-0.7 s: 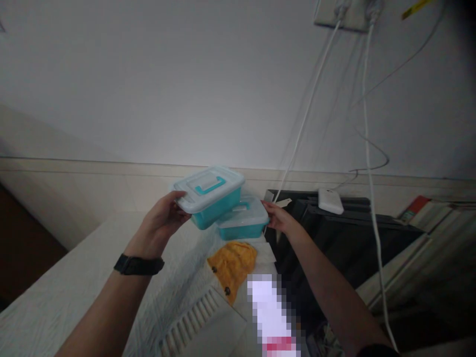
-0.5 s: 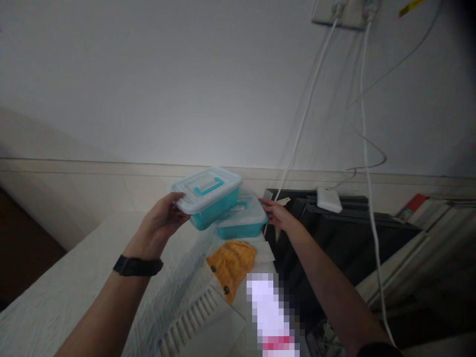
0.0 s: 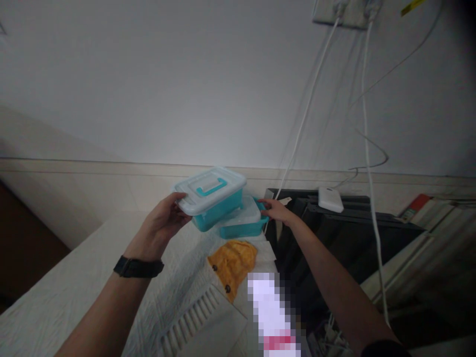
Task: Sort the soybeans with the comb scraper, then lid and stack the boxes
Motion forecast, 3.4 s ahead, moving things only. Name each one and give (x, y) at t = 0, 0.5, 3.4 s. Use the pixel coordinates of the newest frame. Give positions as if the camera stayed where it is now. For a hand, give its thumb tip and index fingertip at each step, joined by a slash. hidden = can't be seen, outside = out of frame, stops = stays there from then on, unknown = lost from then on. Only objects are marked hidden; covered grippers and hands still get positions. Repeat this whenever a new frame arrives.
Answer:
teal plastic box with white lid and handle: (212, 196) (209, 196) (247, 200)
left hand: (188, 197)/(184, 192) (185, 197)/(180, 192) (221, 243)/(219, 239)
right hand: (260, 213)/(255, 202) (266, 209)/(264, 203) (261, 223)/(265, 222)

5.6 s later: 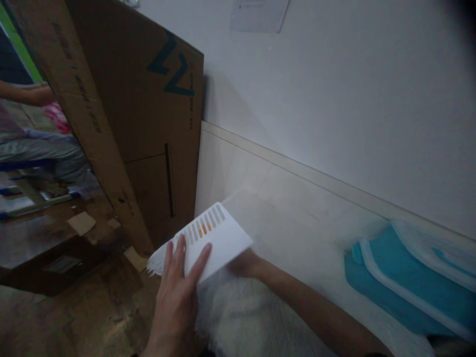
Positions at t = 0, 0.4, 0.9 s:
orange cloth: (204, 229) (271, 216) outside
white slotted comb scraper: (212, 241) (213, 227) (207, 222)
left hand: (187, 282)/(205, 251) (191, 250)/(212, 229) (193, 245)/(208, 226)
right hand: (215, 255)/(202, 244) (268, 223)/(261, 208) outside

